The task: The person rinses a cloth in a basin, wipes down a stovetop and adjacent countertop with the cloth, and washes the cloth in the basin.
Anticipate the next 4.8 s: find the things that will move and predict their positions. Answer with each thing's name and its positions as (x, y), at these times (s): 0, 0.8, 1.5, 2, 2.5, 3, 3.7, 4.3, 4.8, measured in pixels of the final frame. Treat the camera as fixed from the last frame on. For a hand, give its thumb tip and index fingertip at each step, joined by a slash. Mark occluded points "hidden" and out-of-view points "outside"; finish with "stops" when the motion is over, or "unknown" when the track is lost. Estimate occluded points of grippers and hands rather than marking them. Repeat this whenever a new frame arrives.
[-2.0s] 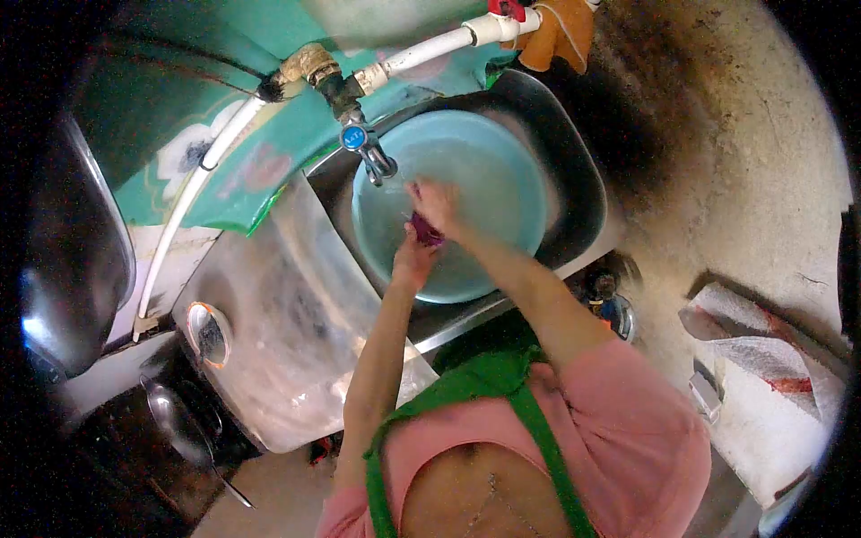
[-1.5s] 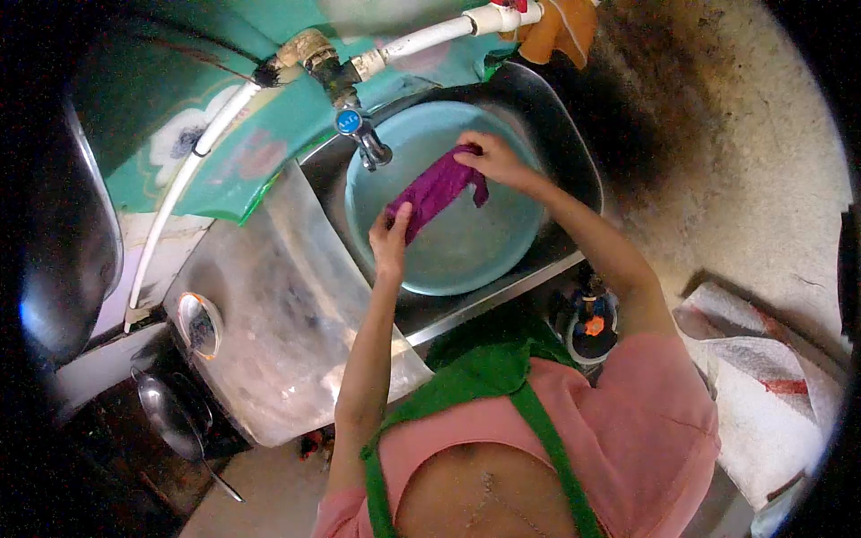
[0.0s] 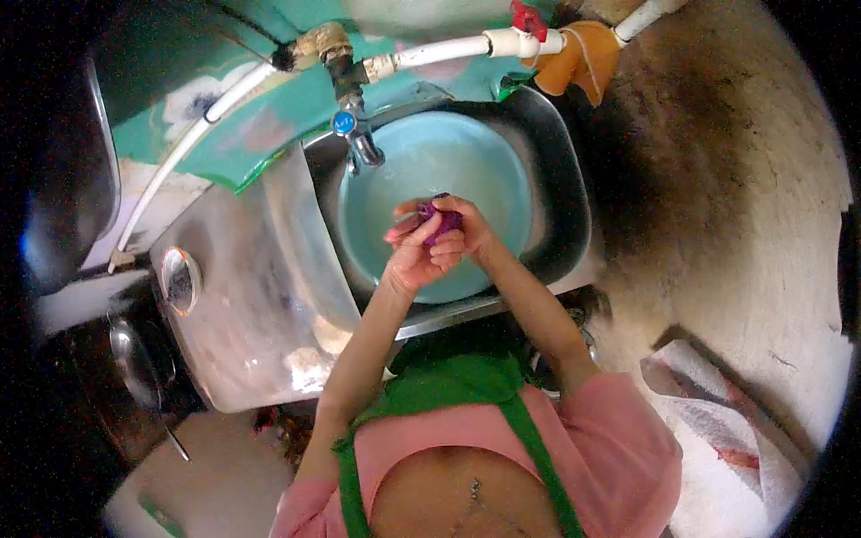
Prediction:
purple cloth: (441, 219) (406, 231) (375, 241) (281, 350) (218, 447) (194, 453) (168, 422) (209, 408) (259, 387)
left hand: (435, 212)/(434, 235) (430, 220)/(427, 223) (364, 233)/(375, 221) (277, 392)/(269, 382) (200, 445)/(207, 427) (191, 454)/(185, 440) (186, 445)/(176, 440) (221, 407)/(228, 397) (223, 411)/(227, 411)
right hand: (435, 203)/(406, 217) (414, 188)/(419, 199) (398, 186)/(377, 189) (282, 284)/(285, 279) (206, 450)/(201, 439) (195, 451)/(188, 446) (191, 420)/(182, 421) (207, 413)/(193, 400) (277, 403)/(255, 391)

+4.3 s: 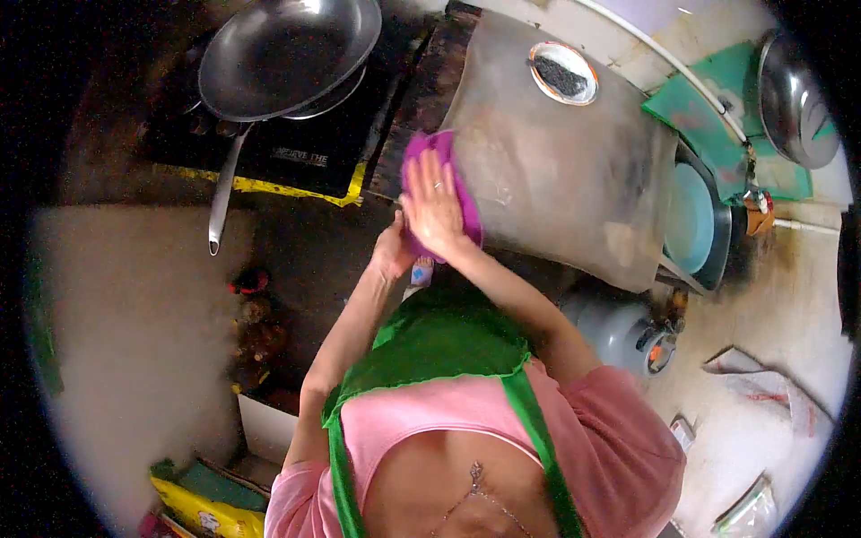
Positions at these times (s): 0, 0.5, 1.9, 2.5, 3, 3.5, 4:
purple cloth: (441, 192) (572, 227) (645, 180) (507, 84) (622, 116) (624, 112) (650, 143)
orange-rimmed bowl with steel wool: (562, 73) (562, 73) (529, 82) (462, 183) (490, 149) (545, 127) (545, 127)
left hand: (400, 210)/(424, 207) (409, 216)/(415, 220) (510, 96)/(503, 98) (436, 194)/(431, 194) (468, 162)/(466, 160) (527, 114)/(517, 101) (680, 122)/(672, 115)
right hand: (408, 195)/(418, 160) (560, 255)/(568, 227) (637, 170)/(648, 154) (480, 66)/(481, 49) (616, 95)/(629, 89) (619, 90)/(631, 81) (650, 116)/(648, 106)

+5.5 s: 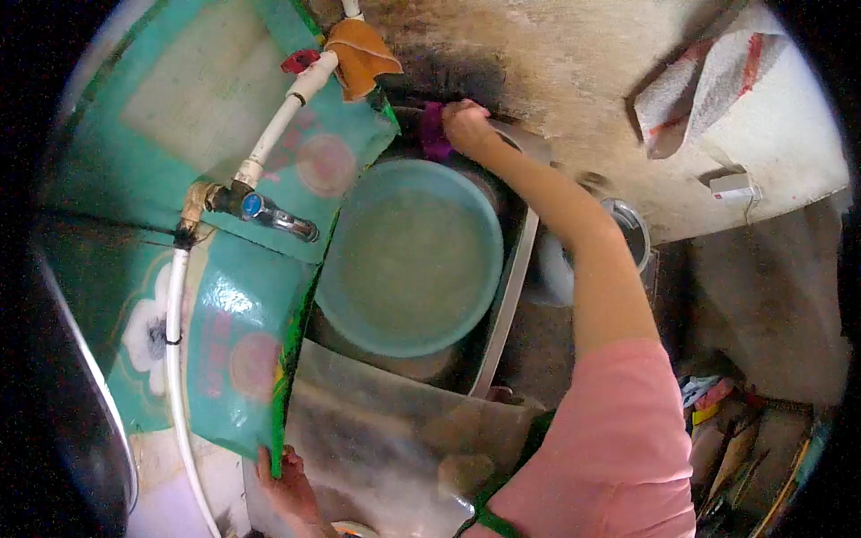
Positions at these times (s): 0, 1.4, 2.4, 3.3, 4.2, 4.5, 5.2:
purple cloth: (435, 129) (541, 310) (535, 274) (449, 462) (281, 314) (333, 351) (491, 353)
translucent plastic mat: (390, 444) (390, 444) (373, 481) (347, 512) (362, 486) (333, 505) (367, 483)
left hand: (256, 449)/(264, 446) (483, 533)/(489, 530) (508, 516)/(506, 506) outside outside/(488, 526) outside (502, 521)/(496, 509)
right hand: (457, 127)/(461, 114) (573, 300)/(552, 291) (527, 261)/(521, 260) (472, 453)/(448, 456) (283, 292)/(287, 289) (327, 343)/(322, 344) (499, 341)/(492, 330)

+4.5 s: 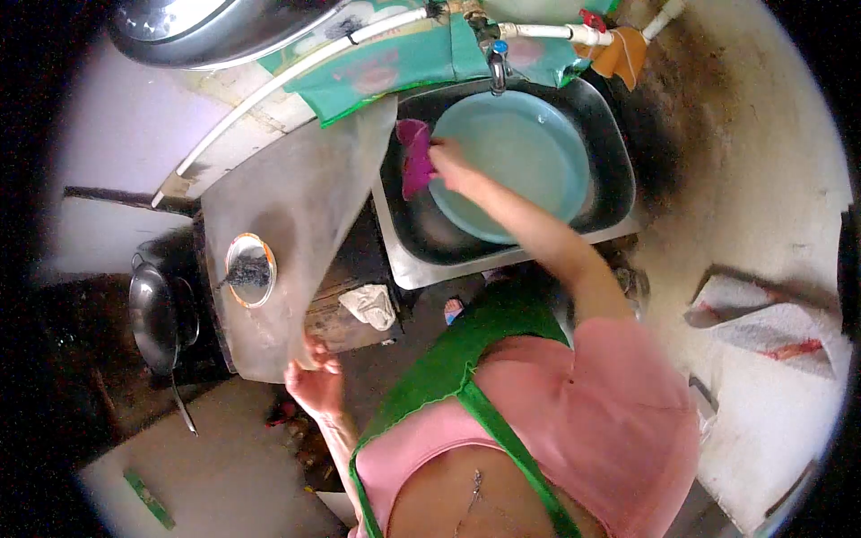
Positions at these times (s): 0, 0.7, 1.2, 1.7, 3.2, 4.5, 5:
purple cloth: (416, 156) (489, 262) (489, 235) (584, 209) (547, 86) (447, 110) (446, 136)
translucent plastic mat: (289, 229) (330, 246) (341, 225) (342, 181) stops
left hand: (291, 367)/(297, 336) (367, 351)/(374, 341) (359, 358)/(363, 339) (409, 357)/(413, 365) (489, 223)/(492, 224) (483, 228)/(485, 226) (496, 231)/(492, 221)
right hand: (420, 148)/(414, 146) (500, 262)/(504, 254) (500, 239)/(499, 230) (582, 232)/(583, 219) (552, 82)/(550, 83) (426, 108)/(451, 103) (419, 248)/(417, 246)

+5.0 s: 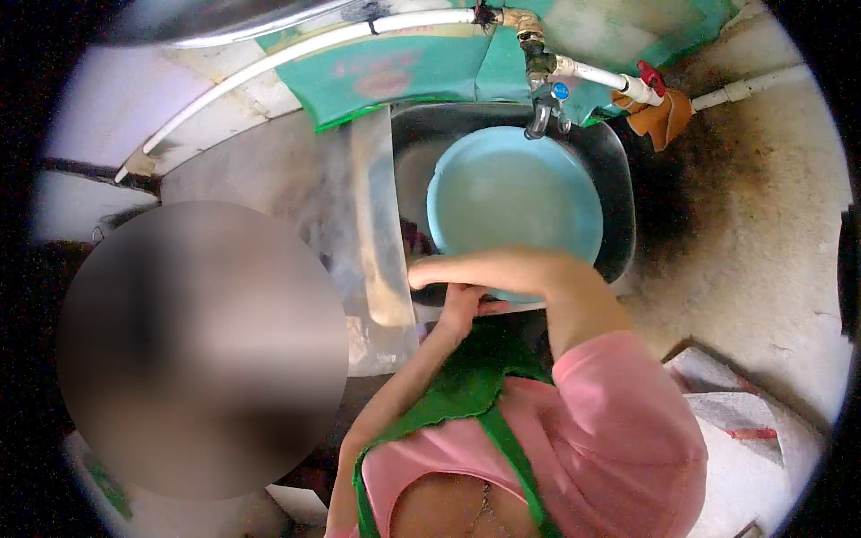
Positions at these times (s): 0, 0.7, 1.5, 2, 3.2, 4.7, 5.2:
purple cloth: (452, 159) (445, 222) (421, 214) (567, 205) (525, 271) (522, 255) hidden
left hand: (489, 279)/(486, 265) (484, 280)/(483, 269) (415, 243)/(429, 235) (424, 236)/(440, 244) (423, 237)/(441, 249) (428, 236)/(444, 243) (432, 236)/(449, 240)
right hand: (397, 272)/(395, 267) (445, 240)/(443, 219) (408, 225)/(425, 211) (577, 222)/(565, 215) (532, 283)/(530, 280) (520, 261)/(513, 244) (455, 245)/(444, 227)

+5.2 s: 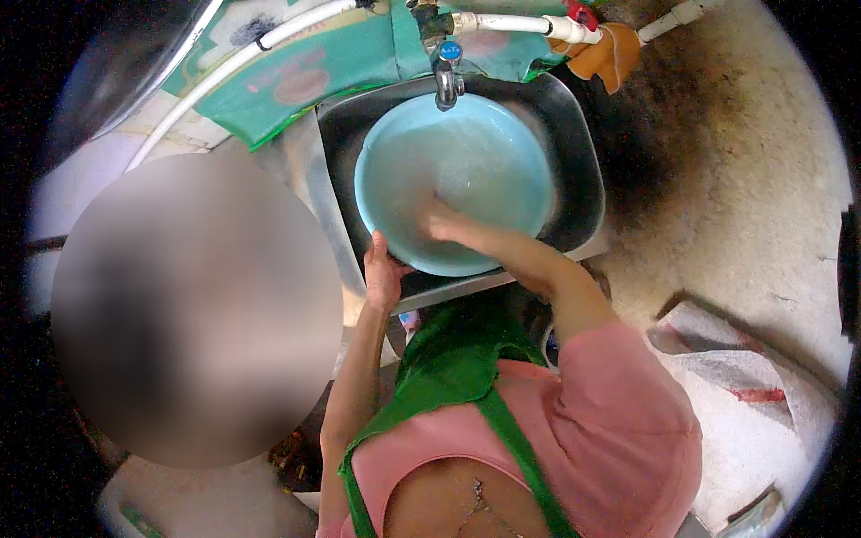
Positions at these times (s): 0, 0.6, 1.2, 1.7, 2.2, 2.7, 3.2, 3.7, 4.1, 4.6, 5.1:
purple cloth: hidden hidden (432, 254) (379, 136) (506, 122) (481, 220) (446, 193) (435, 184) (442, 187) (425, 179) (435, 153)
left hand: (375, 230)/(398, 229) (378, 225)/(400, 228) (366, 231)/(397, 229) (379, 225)/(386, 231) (393, 232)/(393, 232) (391, 237)/(380, 232) (436, 181)/(451, 183) (412, 195)/(410, 194) (422, 190)/(437, 188) (429, 182)/(431, 176) (436, 161)/(440, 156)
right hand: (415, 230)/(401, 214) (440, 203)/(443, 201) (444, 267)/(432, 268) (389, 134)/(372, 125) (511, 117)/(514, 110) (484, 206)/(491, 201) (441, 174)/(447, 169) (467, 179)/(470, 169) (450, 166)/(448, 162) (476, 128)/(453, 128) (477, 145)/(439, 143)

